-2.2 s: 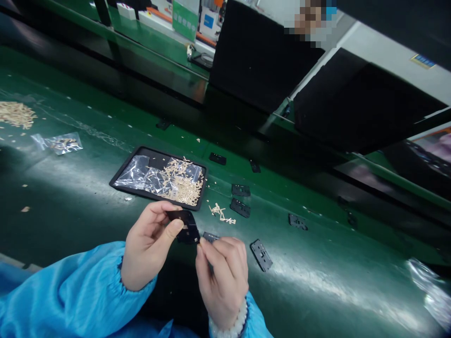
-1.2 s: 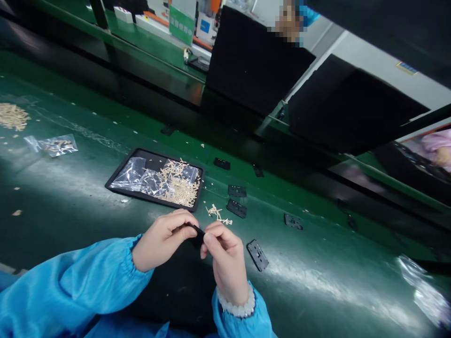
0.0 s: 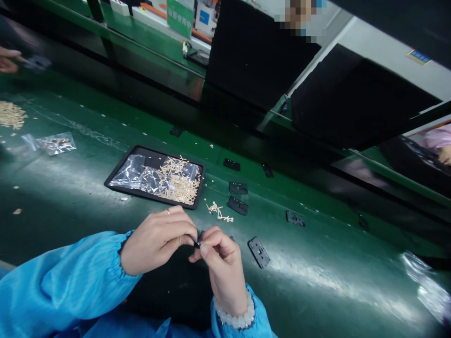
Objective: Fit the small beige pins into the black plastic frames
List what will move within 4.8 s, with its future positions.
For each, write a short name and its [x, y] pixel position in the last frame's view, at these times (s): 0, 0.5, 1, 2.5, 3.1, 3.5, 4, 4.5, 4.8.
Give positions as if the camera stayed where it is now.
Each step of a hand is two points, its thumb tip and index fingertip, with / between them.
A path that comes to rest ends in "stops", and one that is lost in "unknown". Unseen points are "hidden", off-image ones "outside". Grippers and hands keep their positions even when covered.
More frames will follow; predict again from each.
black plastic frame: [196, 241] [207, 238] [232, 145] [236, 156] stops
small beige pin: hidden hidden hidden [209, 210] [206, 219] [201, 217] [198, 218] [189, 208] [183, 200]
left hand: [194, 234]/[196, 246] [197, 228]/[202, 238] [216, 204]/[217, 202] [203, 208]/[209, 207] [189, 214]/[201, 211] [196, 216]/[197, 222] [193, 219]/[197, 223] [181, 207]/[183, 214] [177, 197]/[178, 203]
right hand: [201, 245]/[202, 255] [220, 225]/[205, 233] [235, 153]/[234, 154] [217, 216]/[217, 216] [205, 221]/[206, 229] [205, 221]/[202, 222] [203, 223]/[195, 223] [207, 200]/[202, 205] [195, 196]/[186, 189]

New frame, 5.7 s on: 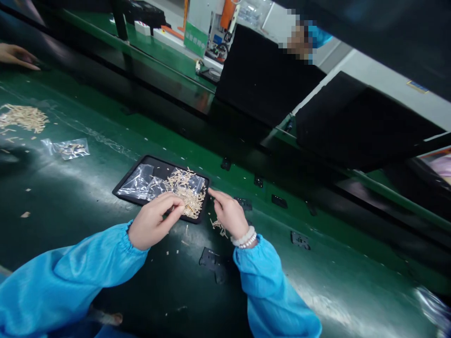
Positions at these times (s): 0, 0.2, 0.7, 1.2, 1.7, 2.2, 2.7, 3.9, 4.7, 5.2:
black plastic frame: [279, 201] [281, 199] [285, 195] [204, 225] [187, 239] [186, 239] [186, 241] [185, 237] [193, 236] [194, 237]
small beige pin: [185, 208] [183, 204] [206, 219] [208, 233] [208, 243] [189, 247] [189, 248] [193, 247] [199, 239] hidden
left hand: [182, 207]/[183, 212] [178, 206]/[180, 207] [205, 214]/[204, 219] [203, 229]/[202, 237] [193, 222]/[197, 205] [192, 230]/[190, 214] [192, 227]/[190, 215] [188, 227]/[187, 219] [200, 226]/[197, 230] [198, 227]/[198, 233]
right hand: [217, 200]/[209, 194] [257, 193]/[252, 190] [287, 197]/[281, 199] [216, 235]/[211, 237] [212, 241]/[210, 253] [192, 244]/[191, 259] [192, 244]/[192, 259] [198, 259]/[191, 254] [201, 243]/[199, 237] [191, 251]/[196, 233]

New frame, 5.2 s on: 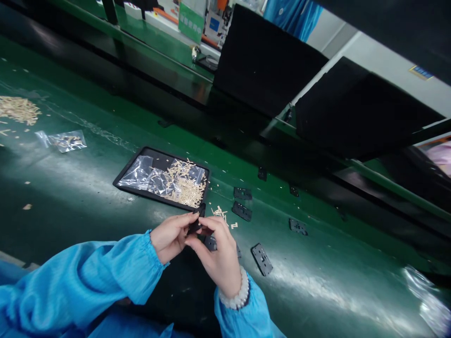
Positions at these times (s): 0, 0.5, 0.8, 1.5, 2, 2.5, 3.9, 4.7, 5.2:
black plastic frame: [197, 221] [213, 205] [237, 196] [281, 178] [290, 184] [302, 191] stops
black plastic frame: hidden [224, 143] [224, 143] [224, 143] [224, 143] [243, 153] hidden [247, 227] [247, 227]
small beige pin: hidden hidden hidden hidden hidden hidden [226, 216] [216, 212] [201, 213]
left hand: [200, 215]/[200, 221] [197, 217]/[205, 223] [202, 220]/[208, 219] [228, 220]/[233, 219] [224, 224]/[228, 225] [216, 208]/[218, 208] [221, 217]/[226, 210] [213, 216]/[212, 220] [194, 215]/[200, 219]
right hand: [193, 237]/[197, 220] [226, 203]/[223, 208] [256, 172]/[254, 171] [272, 182]/[276, 181] [275, 178]/[278, 176] [236, 157]/[238, 154] [228, 222]/[223, 217] [219, 216]/[218, 219] [206, 216]/[199, 218]

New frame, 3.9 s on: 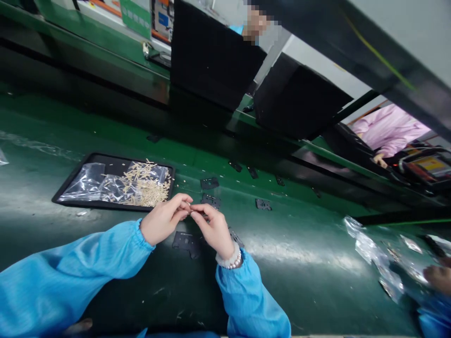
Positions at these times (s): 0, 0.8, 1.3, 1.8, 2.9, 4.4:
small beige pin: [191, 208] [177, 206] [160, 210] [143, 194] [145, 198] [183, 241]
left hand: [186, 210]/[190, 203] [173, 210]/[175, 214] [151, 214]/[160, 216] [140, 195]/[140, 201] [139, 199]/[143, 204] [171, 221]/[181, 203]
right hand: [193, 213]/[189, 210] [180, 209]/[179, 212] [165, 212]/[158, 216] [158, 190]/[150, 188] [159, 192]/[150, 184] [186, 239]/[189, 254]

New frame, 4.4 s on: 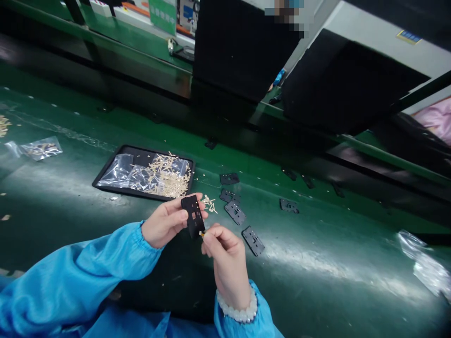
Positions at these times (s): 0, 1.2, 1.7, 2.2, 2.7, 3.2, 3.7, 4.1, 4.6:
black plastic frame: [193, 216] [193, 217] [193, 214] [189, 215] [186, 219] [184, 220] [187, 216] [188, 218] [189, 219]
small beige pin: [202, 234] [192, 238] [190, 237] [192, 236] [191, 237] [190, 235] [191, 227] stops
left hand: [190, 213]/[201, 196] [192, 217]/[201, 199] [195, 218]/[201, 201] [197, 210]/[191, 202] [196, 215]/[184, 207] [194, 214]/[181, 209] [199, 204]/[192, 211] [198, 205]/[194, 213] [195, 205]/[199, 215]
right hand: [205, 232]/[207, 247] [198, 237]/[199, 249] [195, 238]/[195, 250] [195, 237]/[193, 247] [197, 239]/[193, 244] [199, 243]/[193, 237] [207, 234]/[199, 232] [199, 229]/[198, 230] [191, 238]/[195, 224]

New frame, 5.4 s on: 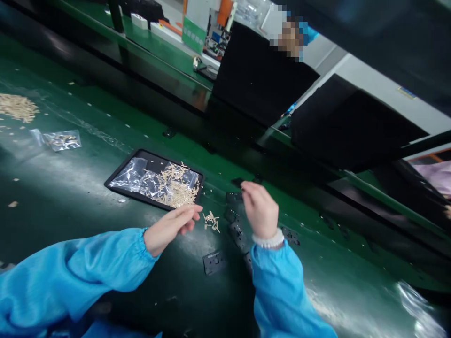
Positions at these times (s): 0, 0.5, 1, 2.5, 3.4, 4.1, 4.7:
black plastic frame: [239, 183] [244, 175] stops
left hand: [198, 207]/[201, 208] [206, 223]/[211, 226] [202, 218]/[204, 220] [204, 227]/[217, 221] [206, 226]/[209, 227] [203, 226]/[202, 225] [193, 228]/[198, 226]
right hand: [246, 192]/[237, 186] [246, 212]/[240, 209] [225, 233]/[219, 229] [209, 230]/[207, 235] [209, 235]/[206, 236] [204, 230]/[202, 239] [200, 234]/[200, 245]

